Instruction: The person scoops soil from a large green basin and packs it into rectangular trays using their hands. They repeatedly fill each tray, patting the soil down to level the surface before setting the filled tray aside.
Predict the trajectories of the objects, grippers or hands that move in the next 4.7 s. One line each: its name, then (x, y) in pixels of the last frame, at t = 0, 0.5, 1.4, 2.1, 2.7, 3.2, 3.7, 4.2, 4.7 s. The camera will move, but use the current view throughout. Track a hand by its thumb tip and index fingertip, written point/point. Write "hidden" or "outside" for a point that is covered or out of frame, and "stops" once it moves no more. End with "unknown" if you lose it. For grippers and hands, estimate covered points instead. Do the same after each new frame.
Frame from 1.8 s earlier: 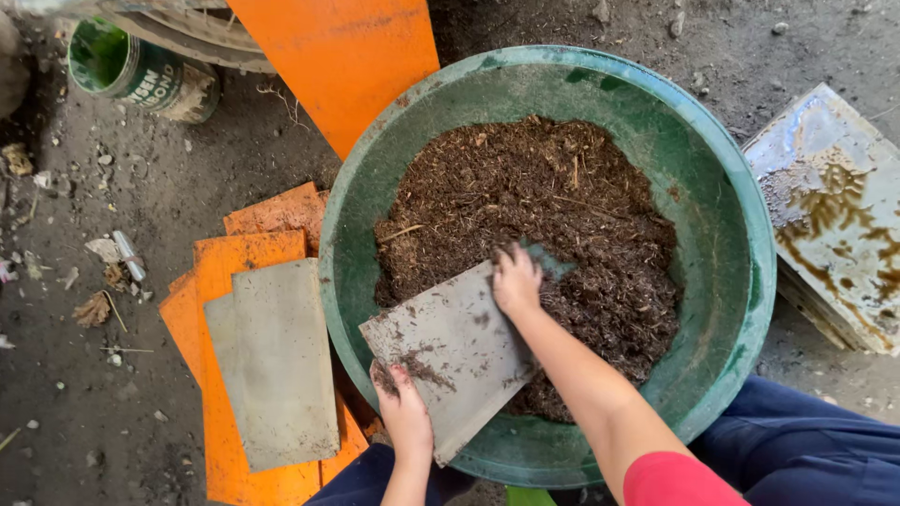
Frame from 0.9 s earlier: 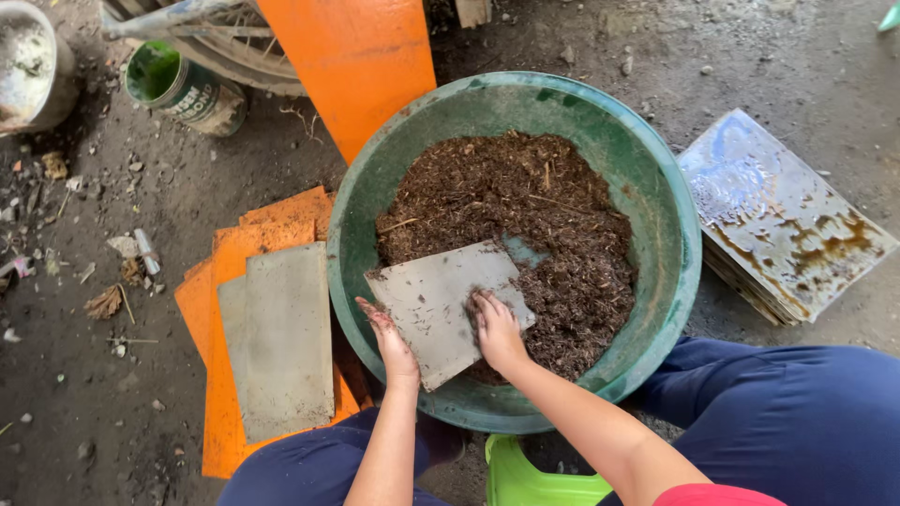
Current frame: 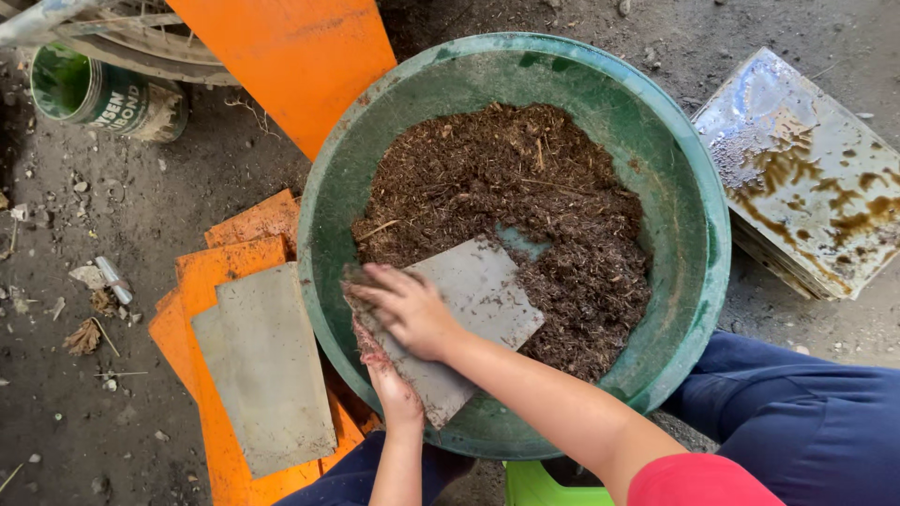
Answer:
grey rectangular metal tray: (447, 323) (448, 312) (472, 273) (496, 289) (452, 338) (451, 329) (450, 318) (448, 335) (429, 350)
left hand: (364, 357)/(361, 315) (387, 327)/(354, 303) (463, 305)/(420, 265) (456, 314)/(459, 261) (399, 329)/(393, 325) (364, 322)/(362, 311) (369, 310)/(368, 296) (374, 326)/(374, 311) (371, 347)/(363, 325)
right hand: (386, 310)/(368, 286) (517, 300)/(520, 281) (515, 323)/(501, 289) (555, 257)/(548, 251) (591, 260)/(591, 208) (584, 293)/(604, 238) (519, 285)/(515, 255) (430, 286)/(429, 262) (463, 278)/(457, 268)

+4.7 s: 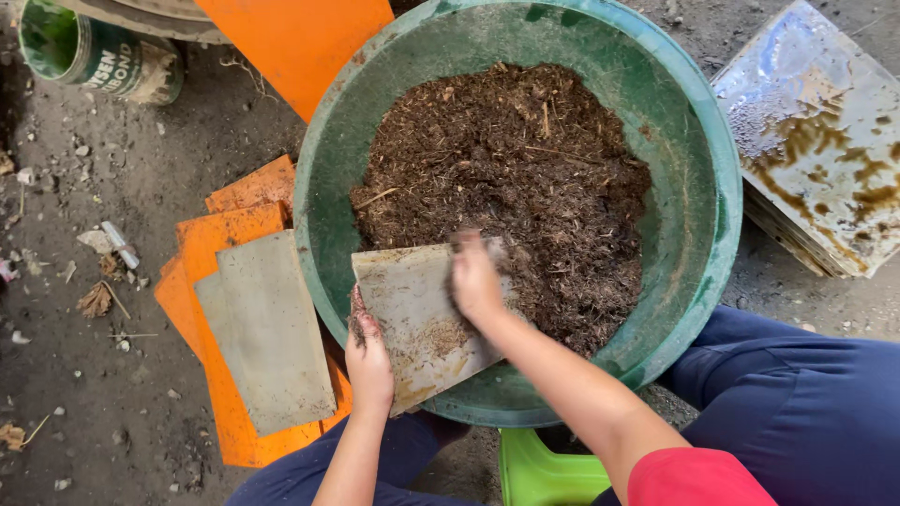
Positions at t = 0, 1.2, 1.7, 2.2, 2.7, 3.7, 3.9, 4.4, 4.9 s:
grey rectangular metal tray: (426, 320) (447, 306) (443, 286) (424, 288) (435, 281) (441, 285) (447, 290) (459, 284) (451, 275)
left hand: (367, 316)/(361, 294) (394, 307)/(392, 298) (368, 297)/(365, 274) (361, 308)/(348, 287) (375, 290)/(364, 271) (362, 298)/(351, 273) (374, 304)/(368, 285) (398, 304)/(411, 299) (389, 278)/(393, 256)
right hand: (463, 249)/(457, 238) (561, 302)/(553, 282) (414, 313)/(418, 278) (512, 265)/(520, 242) (517, 270)/(518, 249) (545, 196)/(547, 181) (473, 183)/(460, 155) (458, 184)/(442, 158) (486, 221)/(484, 199)

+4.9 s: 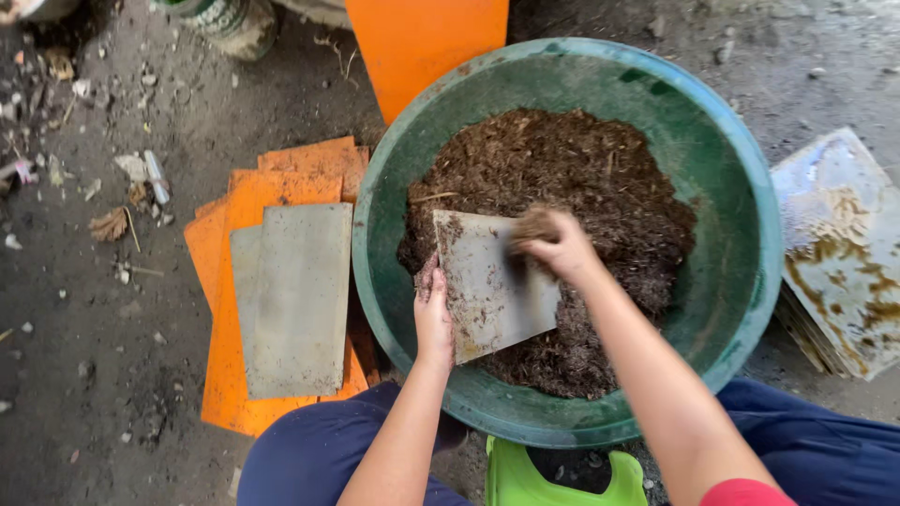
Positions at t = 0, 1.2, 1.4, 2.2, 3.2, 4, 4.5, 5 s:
grey rectangular metal tray: (492, 284) (497, 271) (496, 271) (464, 295) (438, 299) (434, 269) (429, 245) (469, 313)
left hand: (437, 271)/(440, 253) (429, 261)/(444, 244) (429, 258)/(454, 245) (436, 305)/(433, 300) (378, 334)/(379, 325) (346, 325)/(345, 309) (350, 264)/(348, 249) (403, 321)/(437, 308)
right hand: (530, 245)/(530, 226) (480, 342)/(488, 301) (484, 334)/(487, 296) (543, 262)/(554, 248) (550, 265)/(549, 255) (589, 242)/(598, 223) (587, 243)/(566, 243) (576, 263)/(564, 260)

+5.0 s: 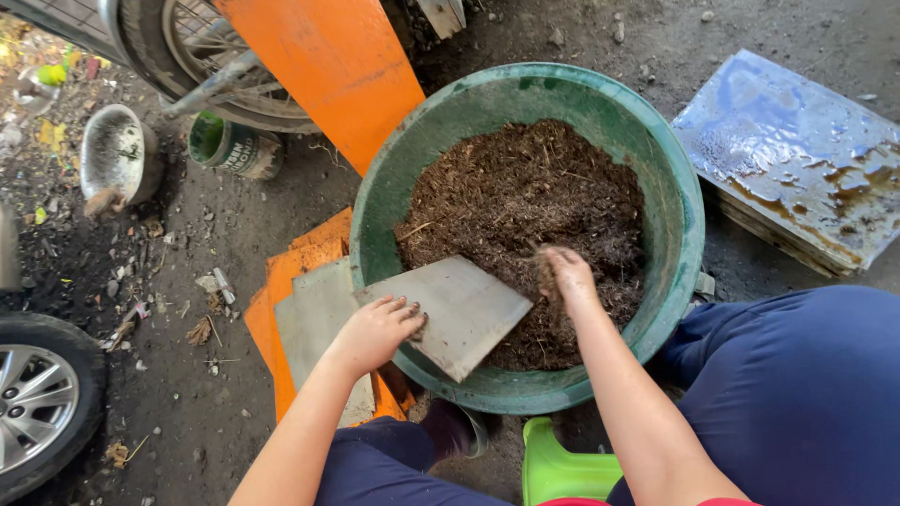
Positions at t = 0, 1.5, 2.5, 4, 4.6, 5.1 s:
grey rectangular metal tray: (450, 312) (423, 261) (523, 240) (441, 289) (415, 275) (242, 290)
left hand: (396, 332)/(421, 314) (321, 290)/(319, 279) (459, 264)/(466, 253) (371, 301)/(375, 284) (368, 262)/(360, 255) (171, 343)/(187, 338)
right hand: (548, 248)/(542, 250) (545, 230)/(553, 210) (489, 252)/(475, 238) (495, 276)/(490, 262) (568, 304)/(572, 272) (575, 296)/(570, 276)

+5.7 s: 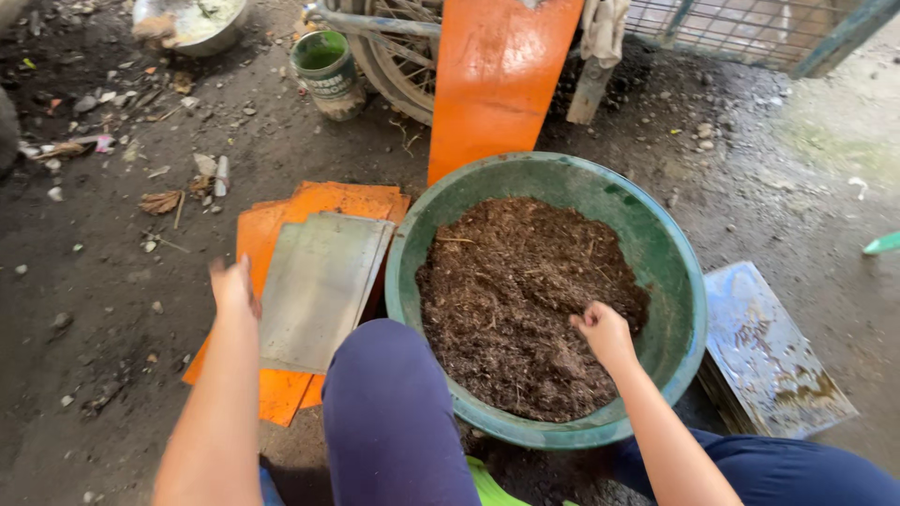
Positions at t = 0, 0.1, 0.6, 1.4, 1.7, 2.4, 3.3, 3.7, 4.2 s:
grey rectangular metal tray: (766, 351) (766, 351) (766, 351) (766, 351) (766, 351) (791, 343) (531, 252) (458, 279) (437, 306)
left hand: (247, 246)/(214, 250) (276, 189)/(257, 178) (492, 321)/(489, 288) (454, 356)/(450, 330) (456, 356)/(453, 330) (475, 334)/(475, 305) (452, 217)/(451, 226) (421, 263)/(418, 268) (402, 307)/(395, 304)
right hand: (572, 319)/(596, 326) (583, 293)/(609, 302) (672, 313)/(670, 299) (776, 458)/(764, 456) (760, 448)/(747, 447) (843, 428)/(833, 426) (624, 311)/(613, 306) (552, 317)/(552, 323) (508, 245)/(510, 223)

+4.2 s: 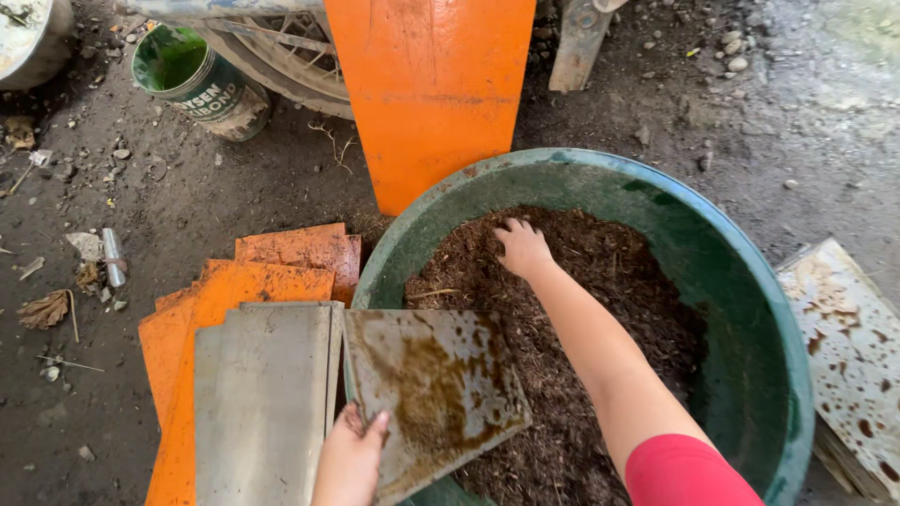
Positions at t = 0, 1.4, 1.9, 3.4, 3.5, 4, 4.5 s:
grey rectangular metal tray: (429, 394) (448, 384) (475, 413) (443, 404) (452, 400) (445, 400) (464, 409)
left hand: (383, 416)/(375, 405) (399, 403)/(399, 389) (439, 428)/(437, 410) (401, 418)/(375, 389) (409, 414)/(382, 385) (390, 415)/(365, 390) (406, 418)/(377, 387)
right hand: (501, 261)/(498, 231) (531, 333)/(530, 298) (568, 370)/(574, 330) (496, 395)/(501, 374) (474, 397)/(481, 375) (498, 389)/(509, 368) (433, 377)/(433, 344)

